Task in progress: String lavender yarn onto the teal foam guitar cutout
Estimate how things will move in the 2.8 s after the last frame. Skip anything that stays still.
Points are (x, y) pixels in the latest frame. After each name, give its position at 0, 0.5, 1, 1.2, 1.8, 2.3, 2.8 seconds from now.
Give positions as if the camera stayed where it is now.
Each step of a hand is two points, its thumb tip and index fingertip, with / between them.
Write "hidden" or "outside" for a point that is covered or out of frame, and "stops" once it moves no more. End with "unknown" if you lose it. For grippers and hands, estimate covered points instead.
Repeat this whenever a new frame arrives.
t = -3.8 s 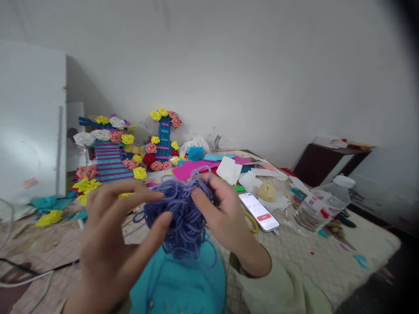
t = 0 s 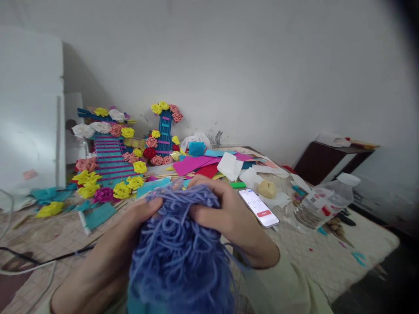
lavender yarn bundle: (180, 244) (177, 216) (185, 226) (186, 224) (186, 221) (174, 230) (174, 225)
right hand: (188, 216)/(190, 209) (194, 183)/(192, 178) (207, 185)/(206, 185) (203, 200)/(195, 173) (192, 191)/(192, 172) (178, 208)/(180, 209) (178, 206)/(182, 207)

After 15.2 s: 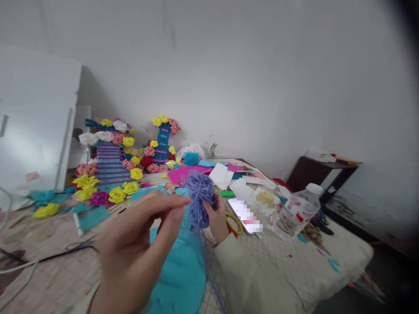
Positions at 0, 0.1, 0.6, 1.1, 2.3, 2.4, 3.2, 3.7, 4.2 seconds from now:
lavender yarn bundle: (200, 197) (200, 194) (197, 195) (192, 203) (200, 182) (187, 184) (164, 207) (175, 205) (171, 210)
left hand: (175, 220)/(178, 207) (190, 199)/(190, 197) (188, 194)/(187, 198) (185, 189)/(183, 197) (165, 196)/(168, 188) (168, 186)/(166, 170) (165, 181)/(172, 175) (178, 199)/(178, 183) (168, 210)/(169, 192)
right hand: (205, 200)/(207, 193) (203, 203)/(208, 197) (203, 211)/(204, 206) (215, 205)/(211, 194) (210, 159)/(205, 160) (195, 164)/(192, 162) (185, 191)/(175, 177) (183, 183)/(183, 186) (191, 177)/(183, 180)

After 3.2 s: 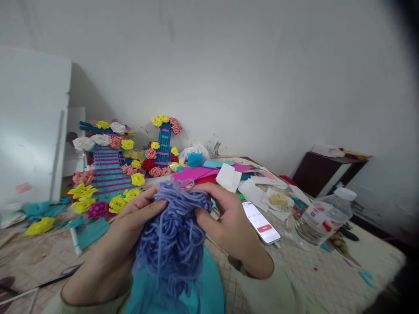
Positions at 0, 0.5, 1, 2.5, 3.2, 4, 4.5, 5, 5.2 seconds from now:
lavender yarn bundle: (174, 234) (188, 229) (185, 241) (199, 234) (196, 227) (192, 244) (197, 237) (199, 236) (201, 230)
left hand: (173, 198)/(180, 187) (191, 219)/(187, 196) (180, 238)/(179, 212) (184, 229)/(191, 226) (184, 221)/(185, 227) unknown
right hand: (199, 210)/(186, 193) (196, 200)/(196, 204) (207, 193)/(196, 196) (203, 201)/(219, 230) (195, 208)/(209, 235) (196, 222)/(192, 198) (201, 212)/(203, 203) (203, 204)/(214, 210) (204, 201)/(215, 209)

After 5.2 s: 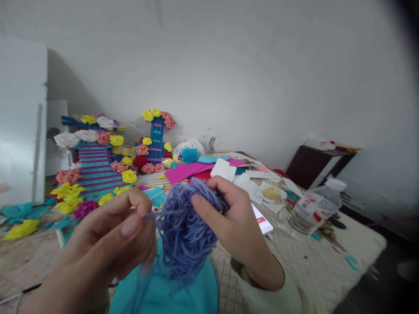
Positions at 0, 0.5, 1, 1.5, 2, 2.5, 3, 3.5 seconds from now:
lavender yarn bundle: (187, 229) (184, 225) (181, 235) (181, 236) (184, 233) (179, 232) (178, 234) (184, 237)
left hand: (139, 216)/(144, 229) (177, 221)/(174, 211) (173, 220)/(173, 227) (167, 222)/(173, 227) (152, 225)/(173, 226) (174, 222)/(176, 223) (170, 219)/(174, 229) (168, 216)/(174, 223)
right hand: (193, 198)/(204, 205) (194, 201)/(197, 187) (185, 214)/(185, 183) (187, 210)/(187, 182) (192, 206)/(190, 180) (186, 213)/(185, 184) (181, 222)/(180, 187) (187, 215)/(185, 184)

